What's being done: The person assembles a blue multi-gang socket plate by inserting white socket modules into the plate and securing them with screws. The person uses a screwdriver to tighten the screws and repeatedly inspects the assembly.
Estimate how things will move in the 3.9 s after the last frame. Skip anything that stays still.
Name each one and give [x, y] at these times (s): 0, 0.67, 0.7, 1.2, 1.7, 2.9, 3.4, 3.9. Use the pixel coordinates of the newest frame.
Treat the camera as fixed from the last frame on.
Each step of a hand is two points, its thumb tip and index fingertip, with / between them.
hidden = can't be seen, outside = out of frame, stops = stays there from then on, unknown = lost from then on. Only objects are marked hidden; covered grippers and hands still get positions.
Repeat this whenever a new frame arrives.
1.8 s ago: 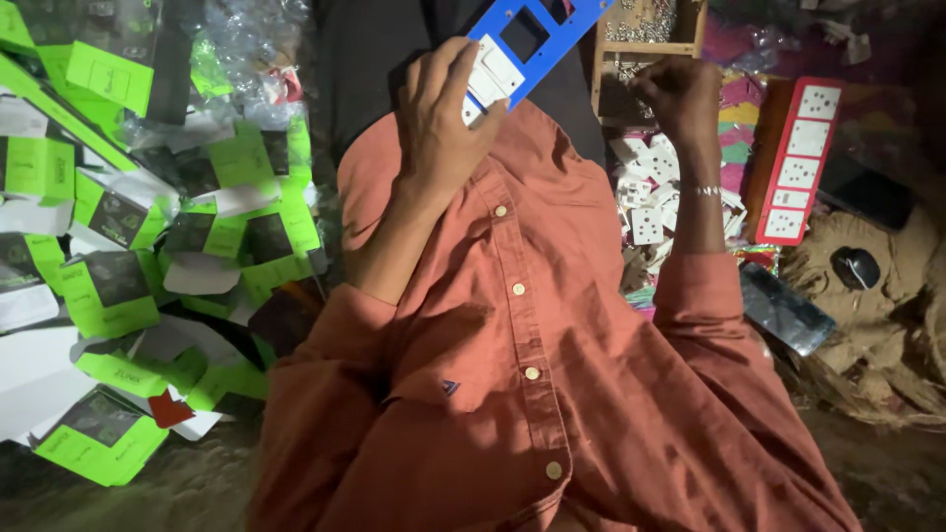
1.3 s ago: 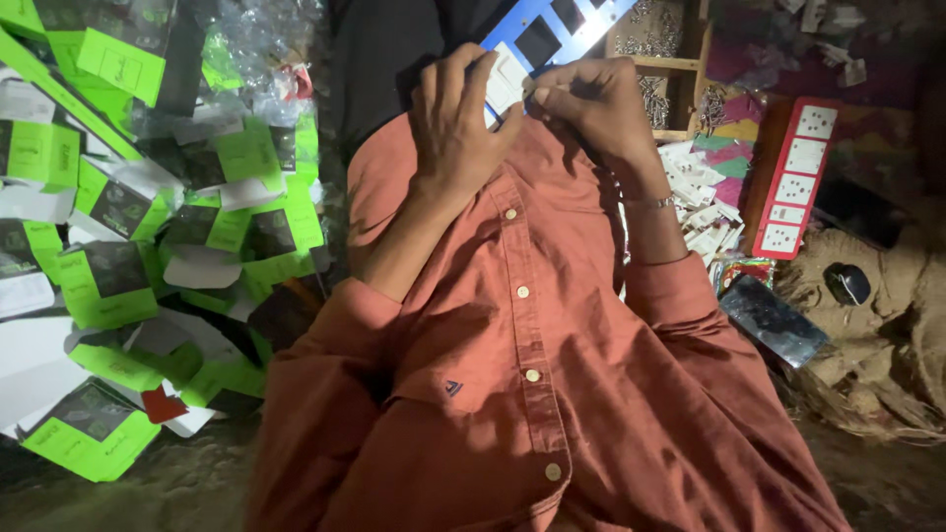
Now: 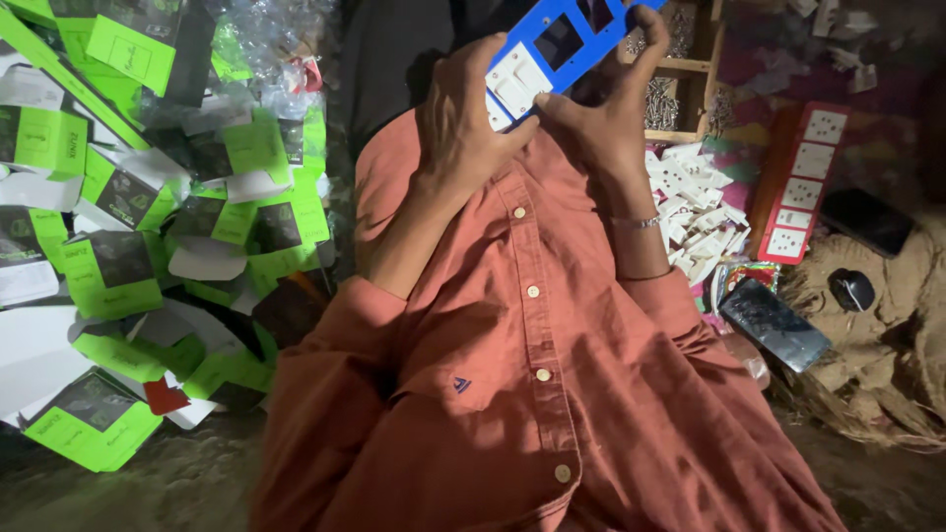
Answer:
blue multi-gang socket plate: [562, 41] [562, 42] [563, 42] [548, 30] [492, 17] [524, 20] [508, 6] [504, 11]
left hand: [529, 112]/[495, 35] [524, 124]/[506, 48] [524, 124]/[508, 49] [519, 115]/[527, 78] [466, 78]/[475, 30] [482, 71]/[495, 56] [455, 64]/[466, 50] [451, 63]/[460, 43]
right hand: [537, 97]/[625, 14] [541, 98]/[621, 1] [542, 99]/[622, 2] outside unknown

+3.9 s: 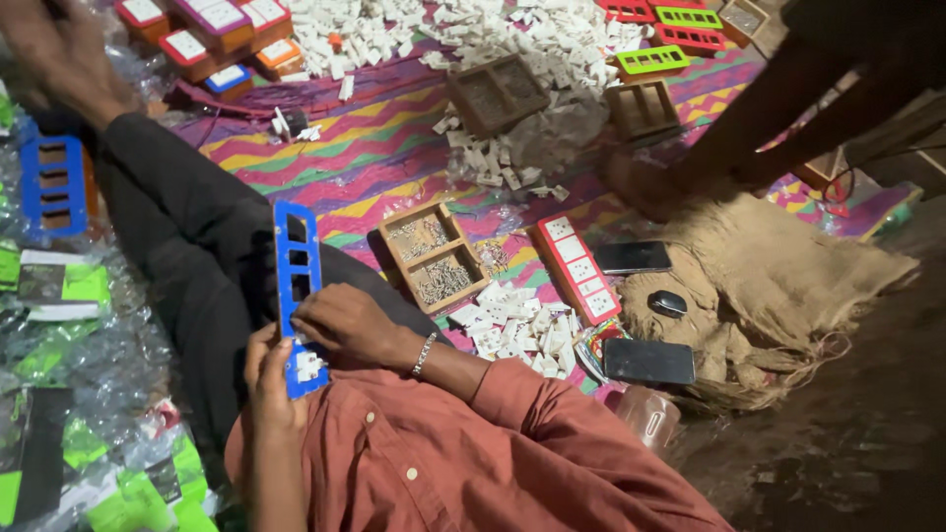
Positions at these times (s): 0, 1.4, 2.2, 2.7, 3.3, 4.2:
left hand: [284, 343]/[286, 326] [279, 340]/[282, 318] [290, 346]/[286, 324] [289, 341]/[285, 321] [302, 341]/[296, 323] [299, 356]/[294, 330]

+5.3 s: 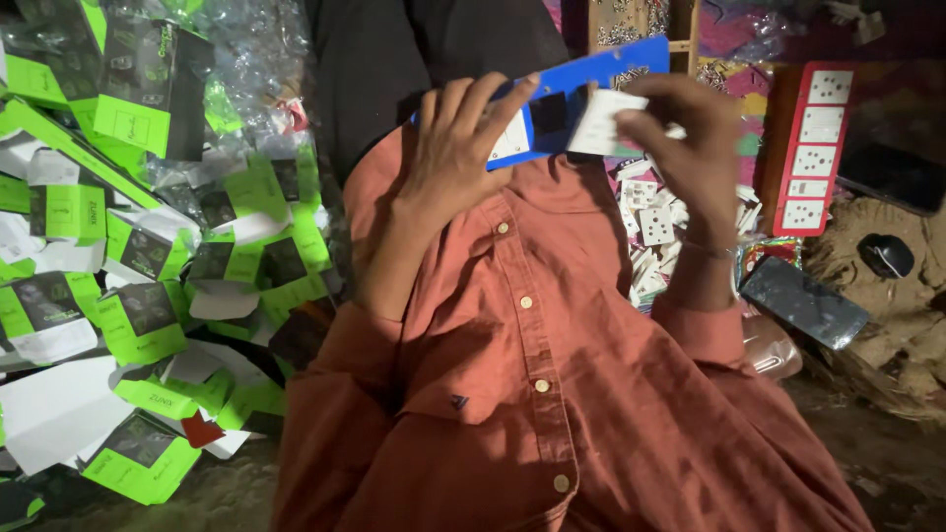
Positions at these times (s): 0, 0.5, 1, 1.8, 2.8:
blue multi-gang socket plate: [550, 112] [558, 118] [555, 113] [552, 108] [524, 82]
white socket module: [606, 123] [557, 124] [554, 117] [547, 112] [508, 102]
left hand: [508, 157]/[529, 78] [515, 167]/[533, 112] [515, 172]/[510, 119] [516, 166]/[502, 106] [506, 125]/[460, 73]
right hand: [619, 118]/[626, 97] [599, 107]/[623, 69] [635, 106]/[648, 84] [629, 108]/[652, 67] [632, 90]/[633, 81]

